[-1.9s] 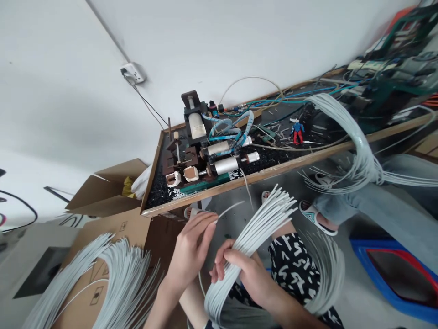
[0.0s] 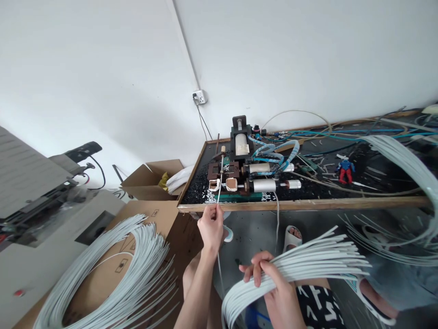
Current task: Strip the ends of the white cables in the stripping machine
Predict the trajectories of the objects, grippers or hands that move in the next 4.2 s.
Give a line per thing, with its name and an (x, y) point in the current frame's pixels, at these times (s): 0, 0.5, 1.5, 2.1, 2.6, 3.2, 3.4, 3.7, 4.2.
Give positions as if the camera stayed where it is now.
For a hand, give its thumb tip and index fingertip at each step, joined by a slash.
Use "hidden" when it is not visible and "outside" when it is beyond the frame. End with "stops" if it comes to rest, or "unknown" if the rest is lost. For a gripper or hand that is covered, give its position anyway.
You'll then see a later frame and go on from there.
bundle of white cables: (275, 272) (278, 272) (274, 277) (270, 279) (280, 275) (281, 278) (280, 278) (280, 279) (277, 279)
single white cable: (217, 218) (217, 217) (257, 254) hidden hidden hidden hidden hidden hidden
single white cable: hidden hidden hidden hidden (222, 227) (214, 222) stops
left hand: (220, 205)/(220, 210) (220, 205)/(220, 211) (251, 250)/(260, 246) (270, 262)/(270, 276) (226, 215)/(226, 221) (218, 209)/(219, 214) stops
right hand: (261, 258)/(256, 264) (263, 257)/(257, 263) (247, 274)/(241, 283) (238, 285)/(246, 313) (263, 256)/(250, 250) (262, 261)/(254, 258) (265, 262)/(256, 259) (266, 263)/(258, 261) (265, 262)/(257, 262)

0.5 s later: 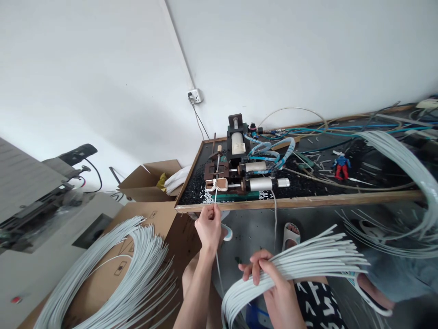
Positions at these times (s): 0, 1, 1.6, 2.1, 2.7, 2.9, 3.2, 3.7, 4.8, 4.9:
bundle of white cables: (275, 271) (271, 276) (268, 278) (277, 273) (278, 277) (277, 277) (278, 278) (274, 278) (275, 270) (276, 272)
single white cable: (215, 218) (254, 253) hidden hidden hidden hidden hidden hidden hidden hidden
single white cable: hidden hidden hidden (219, 228) (211, 222) (213, 221) (213, 221) (211, 221) hidden hidden
left hand: (217, 205)/(217, 211) (249, 250)/(258, 245) (267, 261)/(268, 275) (223, 216)/(223, 221) (215, 209)/(216, 214) (215, 207)/(217, 215) (215, 207)/(217, 215) (215, 207)/(216, 216) (277, 245)/(276, 261) (277, 248)/(275, 257)
right hand: (260, 256)/(254, 263) (245, 274)/(239, 283) (236, 285)/(244, 313) (261, 255)/(248, 249) (260, 260)/(252, 257) (263, 261)/(254, 258) (264, 262)/(255, 260) (263, 261)/(255, 262) (249, 262)/(246, 270) (254, 254)/(250, 248)

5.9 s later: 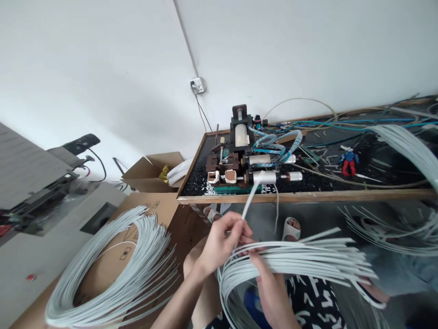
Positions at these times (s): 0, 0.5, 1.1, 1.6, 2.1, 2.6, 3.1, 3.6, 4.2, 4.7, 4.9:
bundle of white cables: (270, 260) (274, 262) (276, 264) (278, 265) (280, 265) (285, 267) (282, 265) (281, 264) (282, 266) stops
single white cable: (241, 222) (213, 214) (216, 213) (215, 212) (213, 213) hidden hidden hidden hidden hidden hidden
single white cable: hidden hidden hidden hidden hidden (275, 251) (252, 231) (215, 211) (211, 215) (216, 210) (213, 207)
single white cable: hidden (286, 232) (288, 233) (289, 234) (288, 233) (296, 227) (294, 240) (295, 238) (294, 237) (296, 238) (298, 239)
left hand: (242, 219)/(245, 226) (217, 205)/(218, 210) (218, 201)/(220, 209) (217, 200)/(218, 208) (215, 203)/(216, 209) (253, 230)/(260, 227) (255, 231)/(257, 234) (219, 195)/(223, 200) (211, 204)/(214, 212) (221, 199)/(224, 203) (217, 198)/(221, 199)
right hand: (251, 242)/(248, 244) (262, 247)/(265, 253) (265, 247)/(268, 255) (266, 249)/(270, 257) (267, 247)/(268, 258) (266, 251)/(268, 260) (268, 248)/(269, 254) (272, 248)/(276, 260) (270, 248)/(274, 259) (272, 251)/(276, 261) (273, 250)/(276, 260)

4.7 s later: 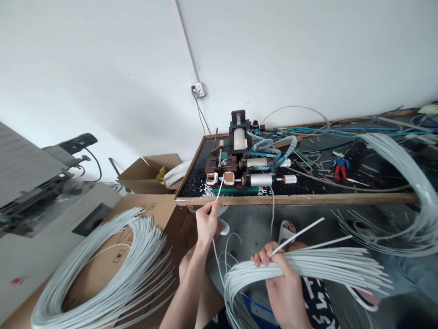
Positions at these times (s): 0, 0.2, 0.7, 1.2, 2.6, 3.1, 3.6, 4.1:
bundle of white cables: (277, 267) (278, 268) (280, 271) (279, 269) (273, 266) (272, 273) (272, 274) (275, 277)
single white cable: (291, 239) (292, 240) (297, 244) (296, 243) (268, 245) (211, 214) (217, 210) (217, 209)
left hand: (219, 201)/(222, 205) (216, 200)/(219, 201) (219, 194)/(223, 198) (220, 193)/(224, 201) (263, 249)/(270, 255) (216, 201)/(216, 213) (220, 199)/(221, 211) (220, 195)/(223, 203)
right hand: (268, 251)/(272, 261) (269, 251)/(272, 260) (274, 251)/(276, 260) (271, 252)/(275, 261) (255, 254)/(254, 254) (260, 258)/(256, 260) (260, 260)/(256, 263) (264, 262)/(260, 266)

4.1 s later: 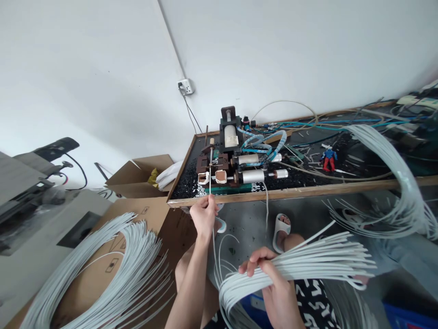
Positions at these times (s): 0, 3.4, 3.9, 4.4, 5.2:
bundle of white cables: (270, 271) hidden hidden (279, 315) (257, 262)
left hand: (213, 194)/(216, 202) (233, 260)/(233, 272) (227, 262)/(226, 272) (221, 259)/(222, 255) (241, 248)/(244, 248)

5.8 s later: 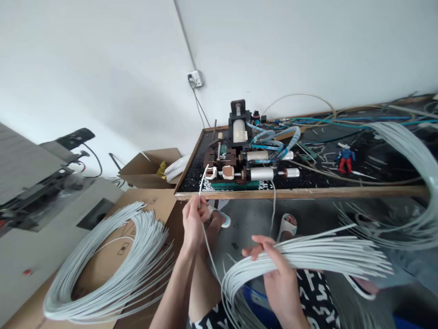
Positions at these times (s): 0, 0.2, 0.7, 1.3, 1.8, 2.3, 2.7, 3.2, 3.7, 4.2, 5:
bundle of white cables: (274, 260) (281, 264) (277, 274) (279, 273) (278, 270) (274, 266) (271, 263) (280, 266) (277, 268) (277, 266) (280, 265)
single white cable: (201, 210) (212, 210) (215, 205) (215, 204) (215, 202) (238, 231) hidden hidden hidden hidden hidden
single white cable: hidden hidden hidden hidden hidden hidden (270, 247) (213, 211) (215, 202) stops
left hand: (202, 194)/(205, 205) (212, 195)/(216, 200) (217, 191)/(220, 196) (217, 189)/(220, 199) (218, 189)/(220, 195) (241, 231)/(244, 229) (268, 246)/(262, 263) (217, 196)/(220, 203) (218, 189)/(220, 197) (217, 187)/(219, 197) (217, 187)/(220, 193)
right hand: (267, 242)/(254, 241) (273, 245)/(262, 246) (269, 254)/(257, 257) (272, 253)/(265, 263) (270, 252)/(262, 262) (257, 252)/(254, 266) (243, 260)/(248, 282) (268, 247)/(263, 246) (264, 252)/(262, 263) (262, 252)/(263, 263) (260, 254)/(264, 265)

